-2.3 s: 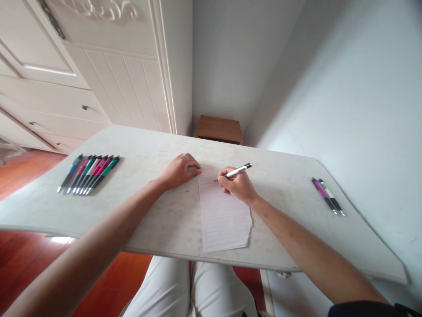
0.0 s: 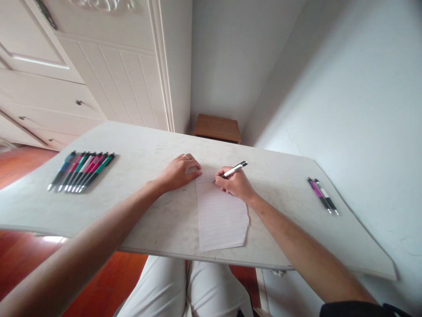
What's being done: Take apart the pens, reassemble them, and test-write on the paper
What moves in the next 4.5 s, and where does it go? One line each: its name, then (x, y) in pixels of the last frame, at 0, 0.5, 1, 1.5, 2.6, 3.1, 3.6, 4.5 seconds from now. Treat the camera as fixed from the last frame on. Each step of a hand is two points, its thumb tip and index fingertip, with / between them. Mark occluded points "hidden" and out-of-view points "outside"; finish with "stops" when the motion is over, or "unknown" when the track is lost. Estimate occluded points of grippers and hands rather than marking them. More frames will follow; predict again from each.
white pen with black grip: (231, 171) (234, 169) (238, 166) (238, 166) (245, 168) (238, 168) (253, 174) (311, 189)
right hand: (215, 180)/(216, 181) (218, 177)/(218, 179) (220, 171)/(222, 175) (220, 168)/(221, 171) (257, 145)/(226, 156) (230, 159)/(229, 162) (246, 164)/(250, 171) (306, 185)/(304, 187)

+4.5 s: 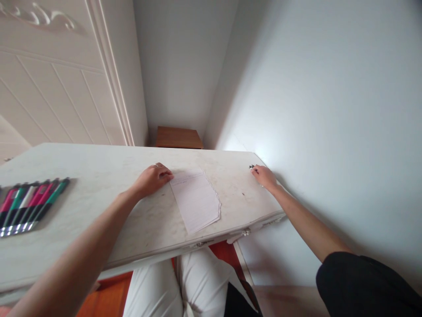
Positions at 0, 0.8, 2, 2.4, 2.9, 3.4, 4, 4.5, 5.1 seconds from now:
green pen barrel: (56, 193) (56, 193) (56, 193) (94, 184) (188, 158) (177, 154) (183, 161) (183, 163) (186, 166)
black pen grip section: (40, 214) (40, 214) hidden hidden (193, 174) (186, 168) (197, 164) (198, 164) (201, 163)
left hand: (173, 175)/(172, 178) (164, 174)/(167, 176) (54, 199)/(48, 199) (86, 190)/(88, 191) (192, 160)/(189, 167) (183, 160)/(177, 157) (178, 155)/(180, 159) (176, 154)/(174, 168) (188, 164)/(183, 161)
right hand: (252, 170)/(252, 172) (215, 171)/(213, 173) (202, 172)/(198, 173) (202, 173)/(198, 174) (200, 168)/(196, 170) (196, 175)/(192, 179) (201, 167)/(198, 174) (205, 162)/(200, 174) (206, 159)/(210, 172)

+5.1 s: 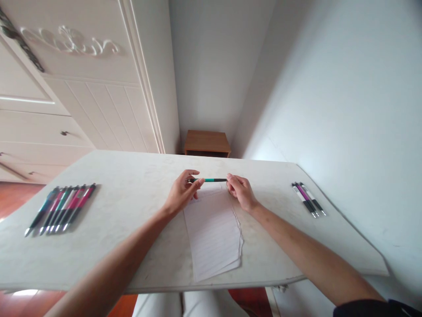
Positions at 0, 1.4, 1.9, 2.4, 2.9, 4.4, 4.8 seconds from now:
left hand: (205, 180)/(200, 174) (194, 170)/(194, 193) (199, 174)/(198, 180) (198, 173)/(197, 174) (196, 172)/(196, 189) (203, 180)/(197, 172) (196, 173)/(197, 188)

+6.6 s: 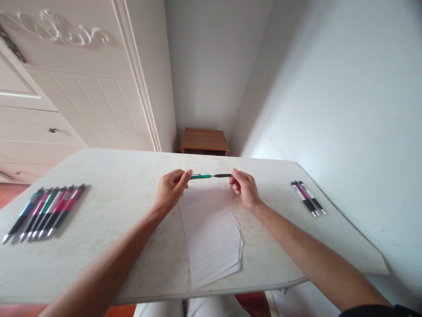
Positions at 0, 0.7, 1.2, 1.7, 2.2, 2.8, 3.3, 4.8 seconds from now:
green pen barrel: (200, 177) (192, 179) (190, 181) (190, 181) (190, 184) (189, 185) hidden hidden
black pen grip section: (223, 175) (222, 178) (222, 180) (222, 184) (220, 181) (214, 183) (206, 189) (212, 190)
thin ink refill: (213, 176) (210, 182) (203, 183) stops
left hand: (193, 171)/(188, 187) (188, 174)/(185, 182) (186, 176)/(183, 182) (185, 176)/(182, 183) (183, 185)/(184, 184) (196, 185)/(193, 177) (206, 193)/(204, 187) (203, 190)/(202, 198)
right hand: (233, 169)/(231, 184) (230, 173)/(229, 184) (229, 176)/(231, 187) (227, 180)/(232, 191) (227, 181)/(227, 186) (223, 184)/(221, 181) (216, 192)/(214, 189) (222, 185)/(225, 199)

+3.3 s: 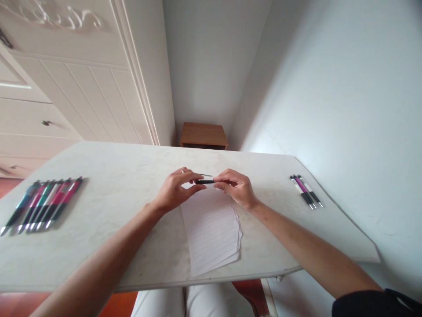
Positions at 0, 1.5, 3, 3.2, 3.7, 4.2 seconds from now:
left hand: (205, 186)/(203, 180) (202, 182)/(201, 191) (203, 182)/(201, 182) (202, 181)/(199, 189) (206, 186)/(202, 181) (204, 182)/(200, 192)
right hand: (215, 185)/(213, 182) (221, 177)/(224, 192) stops

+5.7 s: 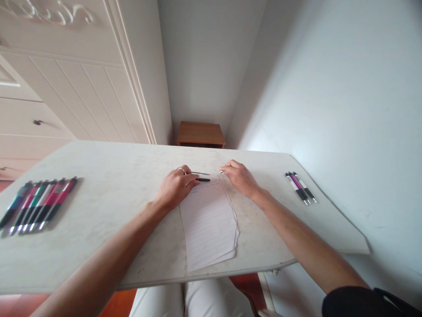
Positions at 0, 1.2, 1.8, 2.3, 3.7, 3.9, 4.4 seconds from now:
green pen barrel: hidden (184, 177) (184, 177) (185, 177) (206, 179) stops
left hand: (198, 181)/(200, 178) (164, 167)/(156, 175) (169, 168)/(160, 176) (184, 178)/(183, 174) (199, 181)/(202, 183) stops
right hand: (226, 171)/(217, 171) (234, 166)/(234, 172) (230, 170)/(230, 174) (220, 184)/(217, 183) (221, 178)/(217, 176) stops

